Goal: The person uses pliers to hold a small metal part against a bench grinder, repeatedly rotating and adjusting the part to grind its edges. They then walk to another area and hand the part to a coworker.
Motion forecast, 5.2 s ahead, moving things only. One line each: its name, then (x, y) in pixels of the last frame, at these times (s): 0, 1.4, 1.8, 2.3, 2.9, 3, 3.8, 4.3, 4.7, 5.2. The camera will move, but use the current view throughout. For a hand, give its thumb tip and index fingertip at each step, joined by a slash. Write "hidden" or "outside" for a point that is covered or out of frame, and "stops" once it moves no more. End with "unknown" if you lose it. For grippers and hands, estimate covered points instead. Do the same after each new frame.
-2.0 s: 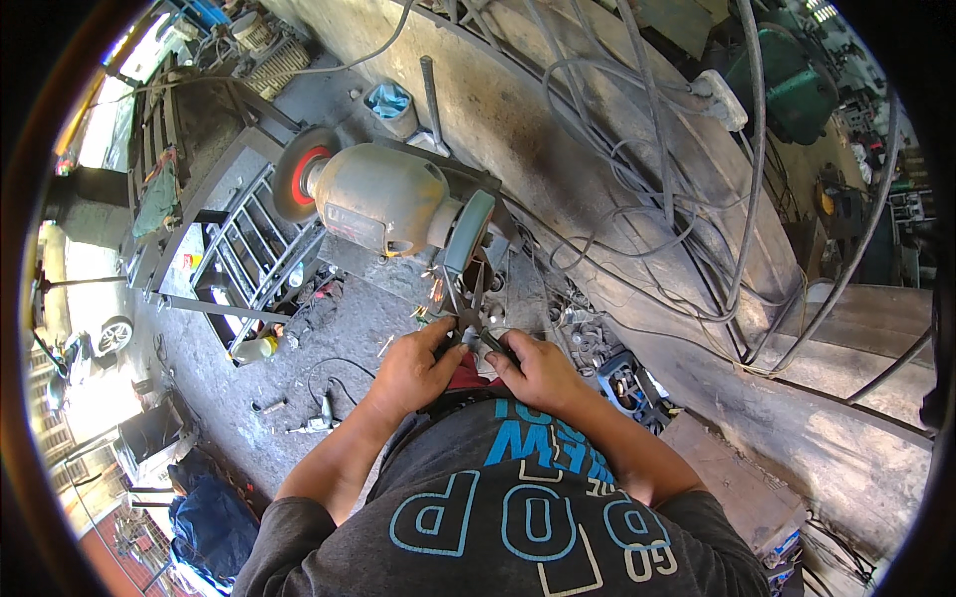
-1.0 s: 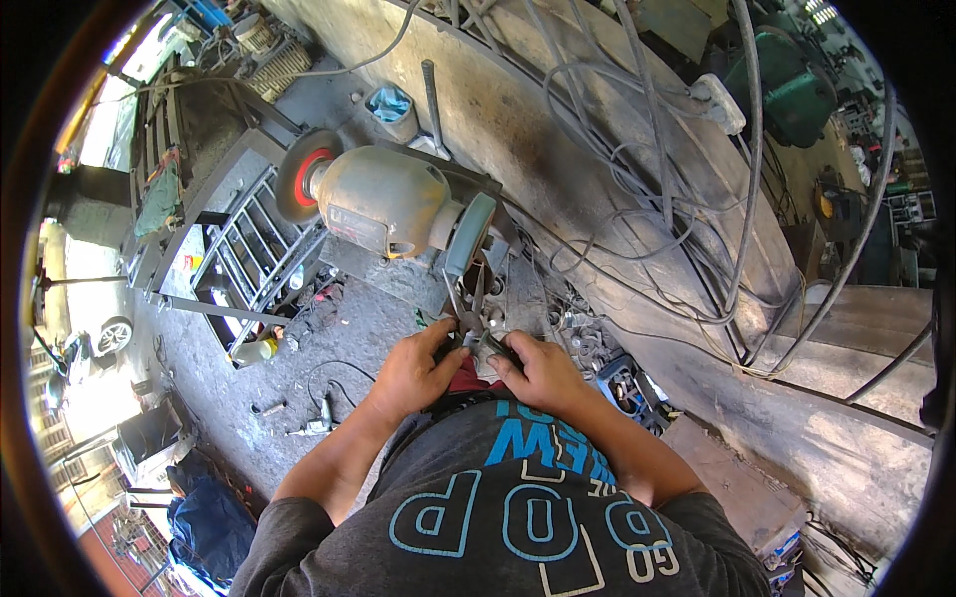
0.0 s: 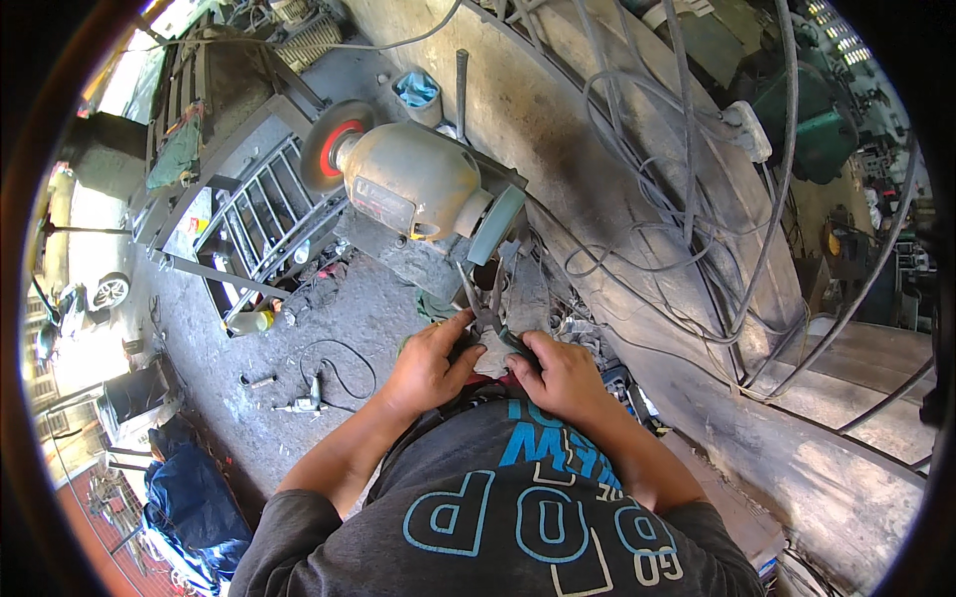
green-handled needle-nose pliers: (485, 318) (484, 309) (484, 309) (483, 309) (485, 310) (485, 310) (486, 309) (502, 353) (558, 359) (593, 339)
left hand: (479, 354)/(470, 317) (475, 342)/(465, 311) (474, 341)/(464, 311) (475, 342)/(465, 311) (476, 342)/(466, 311) (476, 343)/(466, 312) (476, 345)/(466, 314) (500, 374)/(495, 354) (546, 395)/(539, 362) (599, 390)/(581, 346)
right hand: (512, 362)/(525, 343) (507, 351)/(517, 345) (506, 350)/(516, 343) (506, 350)/(516, 344) (506, 351)/(517, 345) (506, 351)/(517, 345) (505, 355)/(519, 346) (531, 395)/(549, 373) (575, 397)/(588, 374) (597, 395)/(602, 373)

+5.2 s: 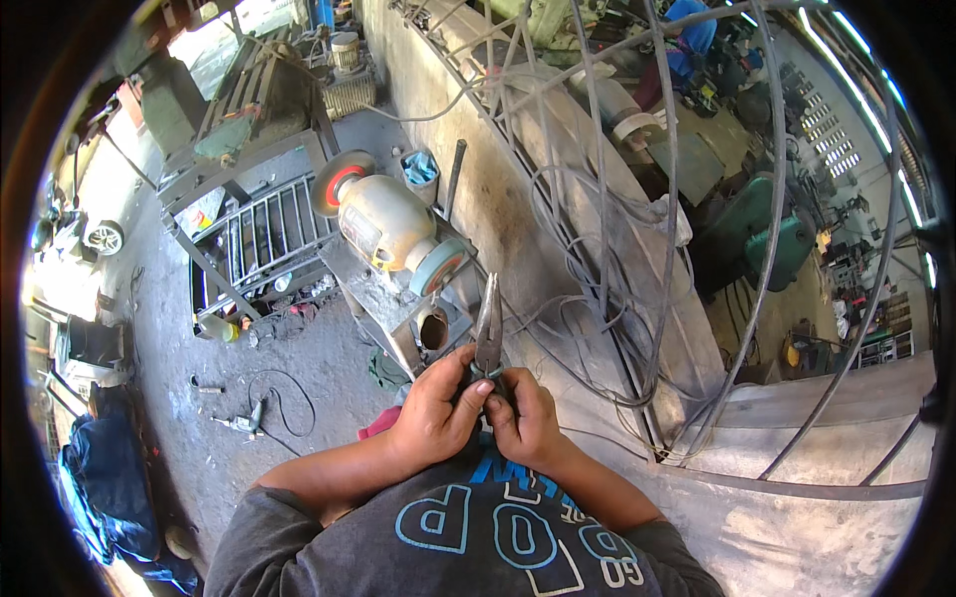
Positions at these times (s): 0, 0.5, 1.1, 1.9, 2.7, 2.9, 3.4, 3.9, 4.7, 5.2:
green-handled needle-nose pliers: (487, 348) (493, 350) (480, 349) (462, 347) (436, 347) (427, 342) (417, 335) stops
left hand: (486, 390)/(476, 353) (478, 383)/(483, 350) (478, 383)/(474, 351) (461, 377)/(459, 348) (426, 373)/(420, 353) (418, 363)/(413, 347) (408, 352)/(404, 347) stops
right hand: (485, 397)/(494, 382) (493, 396)/(501, 381) (481, 396)/(491, 382) (465, 392)/(478, 380) (452, 384)/(460, 378) (439, 378)/(450, 374) (426, 370)/(437, 366) (421, 371)/(437, 372) stops

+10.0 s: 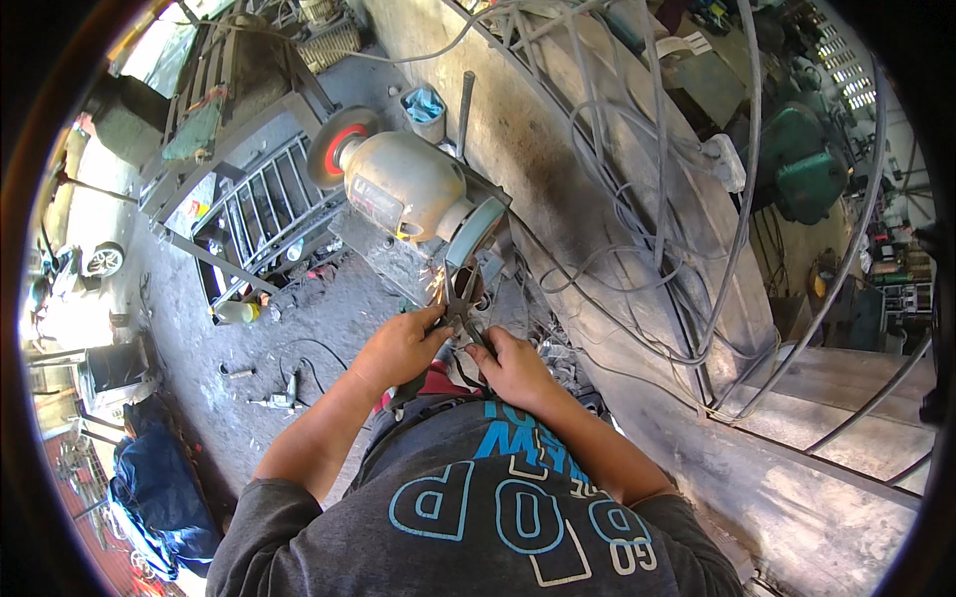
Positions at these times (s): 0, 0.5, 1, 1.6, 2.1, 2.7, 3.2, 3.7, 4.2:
green-handled needle-nose pliers: (456, 309) (458, 308) (466, 314) (477, 349) (511, 325) (507, 332) (506, 329) (519, 317) (484, 321)
left hand: (449, 331)/(443, 315) (450, 331)/(443, 317) (454, 337)/(452, 310) (470, 366)/(478, 328) (514, 358)/(501, 319) (512, 365)/(498, 329) (508, 353)/(492, 322) (519, 341)/(515, 326) (478, 346)/(476, 331)
right hand: (471, 349)/(481, 336) (471, 348)/(481, 336) (479, 358)/(500, 346) (498, 393)/(522, 376) (517, 374)/(528, 355) (516, 380)/(522, 360) (529, 377)/(543, 367) (531, 403)/(544, 354) (510, 358)/(521, 355)

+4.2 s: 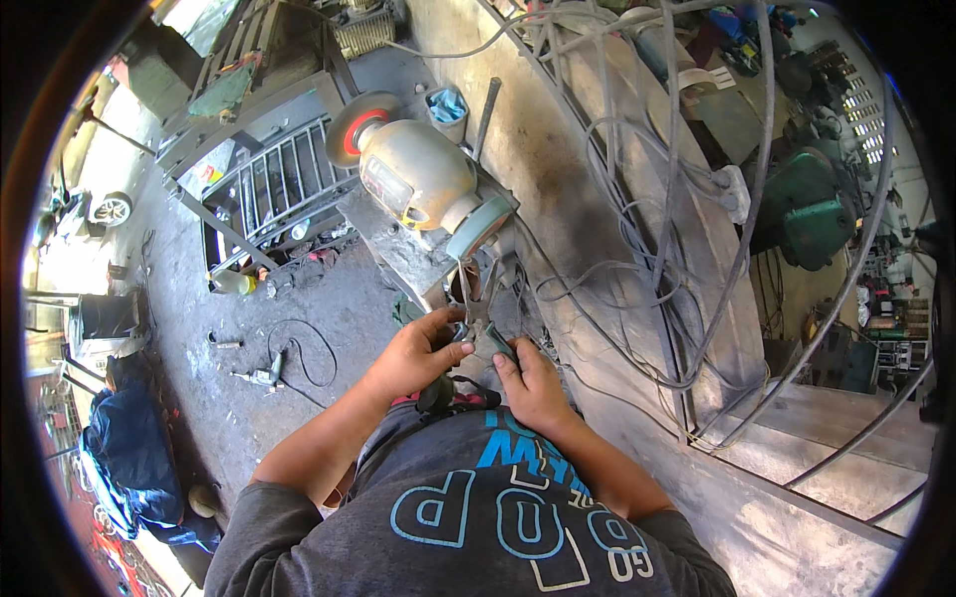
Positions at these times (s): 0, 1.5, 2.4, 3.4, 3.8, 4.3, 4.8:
green-handled needle-nose pliers: (476, 316) (460, 303) stops
left hand: (467, 340)/(467, 326) (446, 332)/(440, 317) (443, 331)/(437, 319) stops
right hand: (497, 357)/(509, 356) (475, 343)/(489, 350) (473, 343)/(485, 352) (469, 341)/(478, 351) stops

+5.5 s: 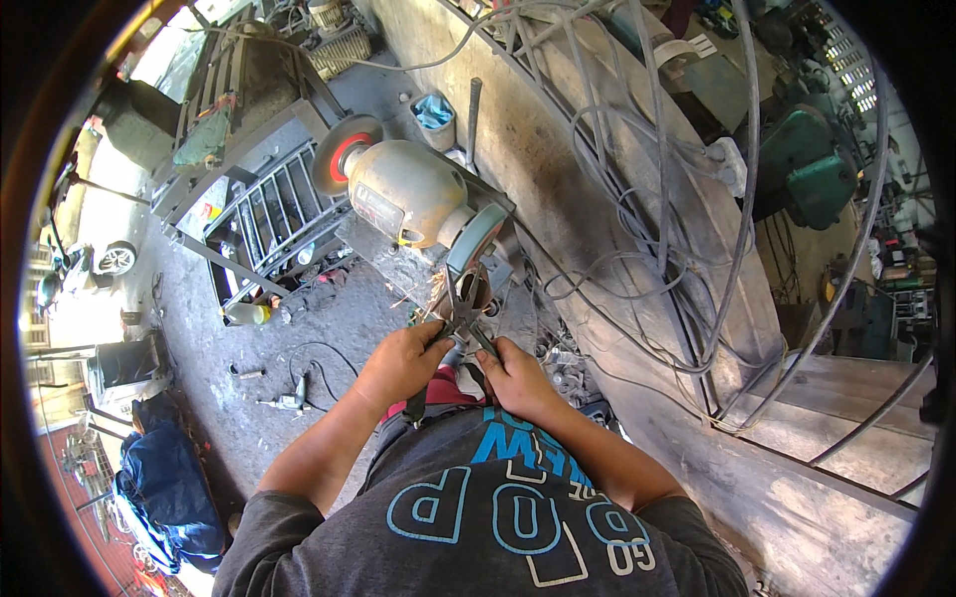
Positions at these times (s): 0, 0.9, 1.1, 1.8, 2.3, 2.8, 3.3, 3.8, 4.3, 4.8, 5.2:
green-handled needle-nose pliers: (462, 313) (466, 311) (469, 311) (469, 309) (464, 313) (463, 316) (477, 338) (481, 367) (474, 337) (478, 315) (475, 317)
left hand: (449, 345)/(445, 338) (451, 343)/(449, 330) (454, 343)/(448, 326) (457, 344)/(451, 330) (450, 343)/(447, 333) (449, 347)/(445, 336) (461, 374)/(454, 342) (469, 397)/(459, 363) (461, 375)/(451, 350) (478, 363)/(466, 328) (478, 364)/(468, 328)
right hand: (479, 352)/(489, 355) (485, 352)/(505, 354) (487, 352)/(507, 354) (488, 351)/(507, 353) (485, 351)/(503, 357) (483, 354)/(499, 360) (502, 380)/(514, 362) (510, 409)/(525, 387) (504, 378)/(513, 368) (491, 368)/(497, 350) unknown

